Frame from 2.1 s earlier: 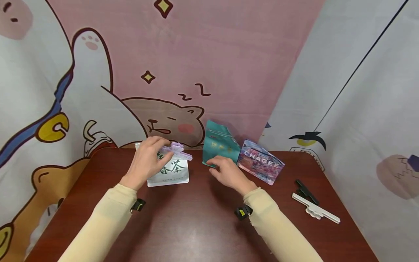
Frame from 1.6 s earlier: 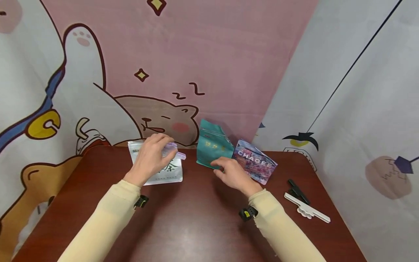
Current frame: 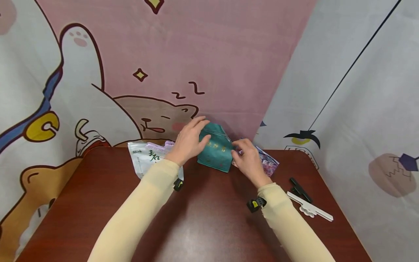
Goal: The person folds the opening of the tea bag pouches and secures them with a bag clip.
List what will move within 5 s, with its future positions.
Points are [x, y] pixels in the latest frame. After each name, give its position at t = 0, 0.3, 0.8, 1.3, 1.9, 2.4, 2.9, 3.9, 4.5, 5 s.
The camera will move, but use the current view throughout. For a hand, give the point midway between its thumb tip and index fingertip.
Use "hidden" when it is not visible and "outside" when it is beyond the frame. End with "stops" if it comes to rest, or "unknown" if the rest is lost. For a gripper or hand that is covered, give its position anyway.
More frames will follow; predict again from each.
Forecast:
left hand: [215, 129] [221, 128] [227, 130] [226, 130] [225, 131] [224, 133] stops
right hand: [237, 148] [236, 144] [235, 144] [235, 142] [232, 140] [229, 140] stops

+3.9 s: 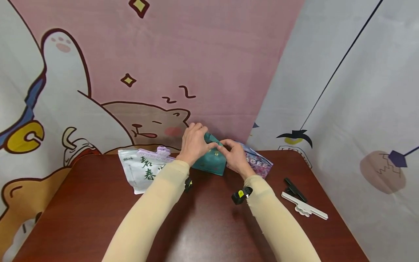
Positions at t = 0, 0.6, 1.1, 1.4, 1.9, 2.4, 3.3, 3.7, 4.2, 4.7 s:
right hand: [222, 146] [222, 145] [221, 146] [221, 146] [223, 146] [233, 149] [247, 160] [256, 167] [263, 173] [275, 180]

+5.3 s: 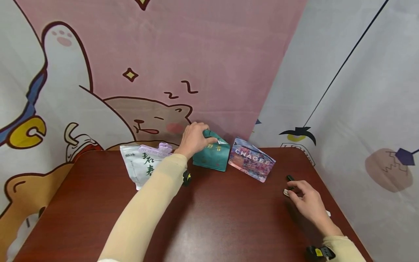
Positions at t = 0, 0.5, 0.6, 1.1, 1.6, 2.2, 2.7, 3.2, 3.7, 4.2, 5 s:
white bag clip: [290, 194] [301, 199] [302, 200] [304, 204] [303, 204] [301, 203] [300, 203] [301, 202] [302, 202] [303, 204] [297, 200]
right hand: [293, 188] [300, 196] [301, 198] [304, 205] [304, 206] [303, 206] [303, 200] [307, 200] [307, 200] [307, 203] [302, 199]

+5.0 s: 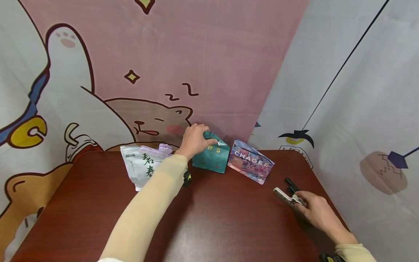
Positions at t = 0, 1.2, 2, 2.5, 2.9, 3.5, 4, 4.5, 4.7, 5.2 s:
white bag clip: [295, 202] [284, 190] [268, 177] [259, 170] [255, 163] [250, 156] [245, 152] [237, 147] [235, 144] [230, 143]
right hand: [300, 201] [290, 191] [275, 179] [269, 171] [266, 163] [261, 155] [254, 150] [247, 144] [244, 142] [238, 141]

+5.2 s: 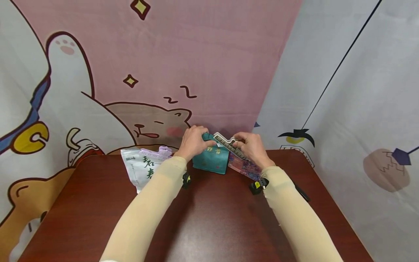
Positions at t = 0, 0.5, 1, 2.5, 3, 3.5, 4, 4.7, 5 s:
left hand: [217, 141] [217, 141] [217, 141] [216, 133] [215, 133] [214, 134] [214, 134] [213, 134] [211, 130]

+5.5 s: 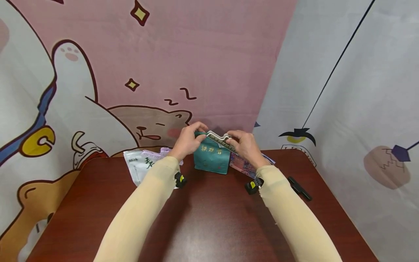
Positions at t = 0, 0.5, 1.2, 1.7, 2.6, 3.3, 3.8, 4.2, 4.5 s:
left hand: [211, 133] [211, 133] [208, 133] [205, 133] [205, 134] [211, 136] [220, 141] [226, 145] [232, 147]
right hand: [231, 137] [230, 138] [231, 138] [236, 140] [251, 147] [261, 150] [266, 154] [268, 156] [271, 158]

